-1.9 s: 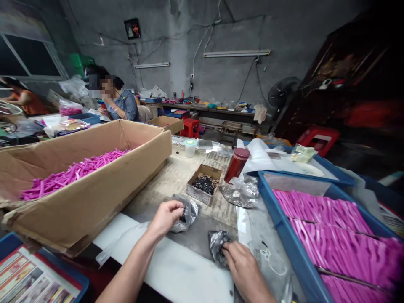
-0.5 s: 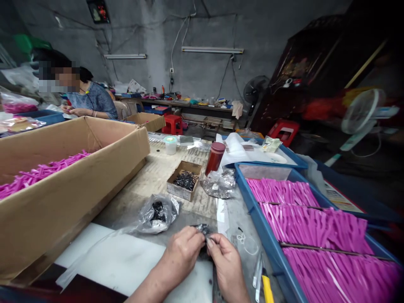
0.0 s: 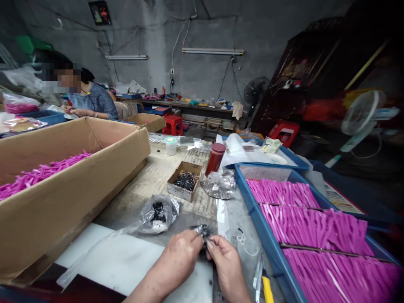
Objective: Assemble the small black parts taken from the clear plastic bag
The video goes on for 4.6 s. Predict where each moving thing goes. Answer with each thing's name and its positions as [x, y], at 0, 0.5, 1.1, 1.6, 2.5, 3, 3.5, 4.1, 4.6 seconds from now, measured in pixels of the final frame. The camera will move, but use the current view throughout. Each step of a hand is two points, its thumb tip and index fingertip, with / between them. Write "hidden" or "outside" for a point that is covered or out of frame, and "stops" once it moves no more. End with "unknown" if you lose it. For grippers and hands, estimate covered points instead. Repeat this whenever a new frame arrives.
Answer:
small black part: [205, 241] [206, 241] [208, 241] [209, 242] [209, 243] [208, 242] [208, 244] [205, 238] [185, 180]
left hand: [201, 246]/[205, 252] [207, 238]/[205, 248] [208, 241]/[210, 250] [209, 242]/[209, 252] [208, 241]/[206, 251] [207, 242]/[205, 251] [207, 243]/[207, 254] [204, 237]/[204, 246] [184, 181]/[187, 184]
right hand: [207, 241]/[207, 248] [206, 242]/[205, 248] [210, 239]/[207, 242] [214, 237]/[212, 241] [211, 244]/[210, 240] [210, 244]/[210, 241] [209, 245]/[210, 242] [208, 240]/[210, 232] [209, 240]/[207, 235]

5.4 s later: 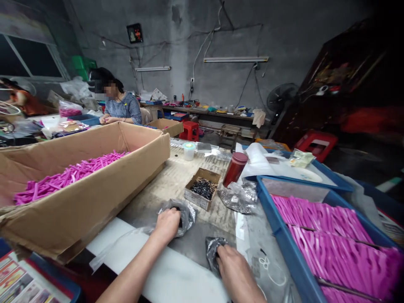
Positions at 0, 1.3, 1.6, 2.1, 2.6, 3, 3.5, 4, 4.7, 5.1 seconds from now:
small black part: hidden [182, 213] [186, 219] [199, 229] [205, 237] [209, 245] [219, 252] [227, 257] [227, 255] [226, 253]
left hand: [178, 219]/[180, 224] [180, 217]/[185, 213] [187, 221]/[188, 221] [197, 232]/[200, 234] [202, 240]/[207, 245] [207, 247]/[211, 251] [220, 254]/[218, 256] [228, 260]/[225, 261] [229, 255]/[224, 260] [228, 256]/[224, 259]
right hand: [224, 259]/[216, 259] [225, 260]/[216, 259] [227, 259]/[218, 260] [228, 258]/[219, 257] [224, 257]/[216, 259] [226, 256]/[219, 261] [226, 256]/[222, 253] [230, 256]/[229, 249] [231, 256]/[229, 248] [230, 260]/[225, 253]

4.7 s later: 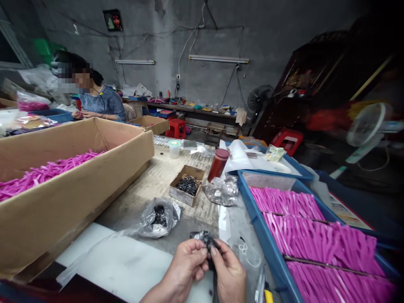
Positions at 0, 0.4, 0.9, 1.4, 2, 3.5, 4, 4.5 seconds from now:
small black part: [209, 247] [208, 246] [208, 251] [209, 251] [210, 252] [197, 225] [178, 188] hidden
left hand: [210, 248]/[206, 253] [209, 248]/[205, 252] [209, 250]/[206, 253] [210, 251]/[207, 253] [211, 251]/[208, 255] [200, 223]/[198, 229] [177, 190]/[181, 192] [163, 219]/[163, 222]
right hand: [213, 248]/[211, 241] [211, 252]/[207, 246] [211, 253]/[208, 255] [211, 253]/[207, 258] [213, 252]/[208, 259] [211, 241]/[204, 243] [213, 246]/[208, 248] [210, 248]/[206, 247]

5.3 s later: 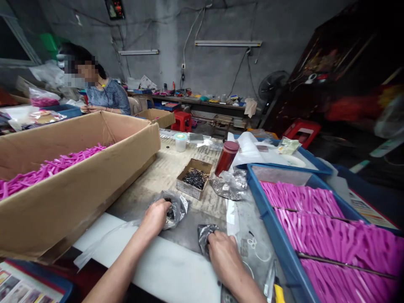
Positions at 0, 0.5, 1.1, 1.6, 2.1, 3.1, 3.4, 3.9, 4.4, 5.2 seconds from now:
small black part: hidden [171, 206] [200, 229] [207, 240] [214, 244] [216, 245] [216, 245] [215, 245] [213, 240] hidden
left hand: [168, 209]/[172, 213] [170, 208]/[175, 211] [202, 235]/[206, 234] [203, 243]/[207, 246] [208, 245]/[211, 251] [209, 246]/[213, 254] [208, 247]/[213, 255] [207, 246]/[213, 254] [204, 241]/[209, 248] [177, 192]/[181, 196]
right hand: [214, 244]/[208, 246] [217, 246]/[210, 249] [219, 248]/[206, 244] [218, 241]/[217, 243] [218, 242]/[216, 245] [219, 242]/[216, 244] [219, 244]/[215, 246] [217, 245]/[214, 249] [217, 241]/[213, 242] [217, 245]/[211, 244]

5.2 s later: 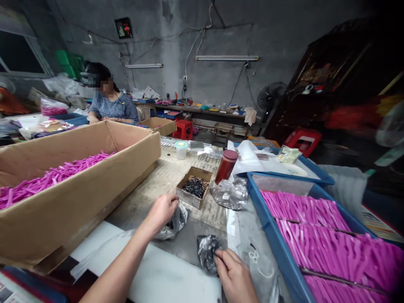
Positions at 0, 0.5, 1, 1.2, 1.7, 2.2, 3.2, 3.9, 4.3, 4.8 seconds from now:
small black part: hidden hidden hidden hidden hidden [168, 215] [202, 237] [221, 253] stops
left hand: [177, 201]/[180, 205] [168, 221]/[171, 225] [168, 221]/[170, 223] [169, 222]/[171, 224] [164, 220]/[167, 224] [164, 219]/[172, 219] [206, 239]/[203, 241] [222, 252]/[220, 255] [220, 253]/[221, 263] [223, 256]/[219, 262]
right hand: [217, 258]/[210, 257] [215, 257]/[207, 259] [212, 257]/[207, 259] [212, 256]/[206, 260] [214, 258]/[209, 262] [215, 259]/[210, 265] [221, 260]/[212, 252] [223, 253]/[222, 259] [224, 253]/[223, 258] [222, 255]/[218, 257]

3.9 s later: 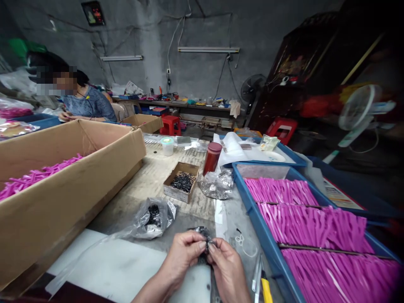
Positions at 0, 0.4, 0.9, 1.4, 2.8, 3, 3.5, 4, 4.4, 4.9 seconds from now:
small black part: [207, 243] [207, 244] [207, 245] [208, 244] [207, 247] [205, 245] [180, 198] hidden hidden hidden
left hand: [208, 243]/[207, 246] [206, 244]/[208, 253] [209, 246]/[205, 252] [209, 245]/[205, 248] [206, 248]/[205, 259] [205, 247]/[205, 259] [183, 199]/[183, 204] [157, 207]/[161, 213] [156, 218]/[159, 219] [157, 221]/[159, 222]
right hand: [209, 243]/[209, 249] [210, 242]/[209, 248] [209, 245]/[206, 247] [212, 246]/[208, 253] [209, 247]/[208, 257] [208, 247]/[206, 257] [204, 245]/[201, 248] [203, 247]/[198, 252] stops

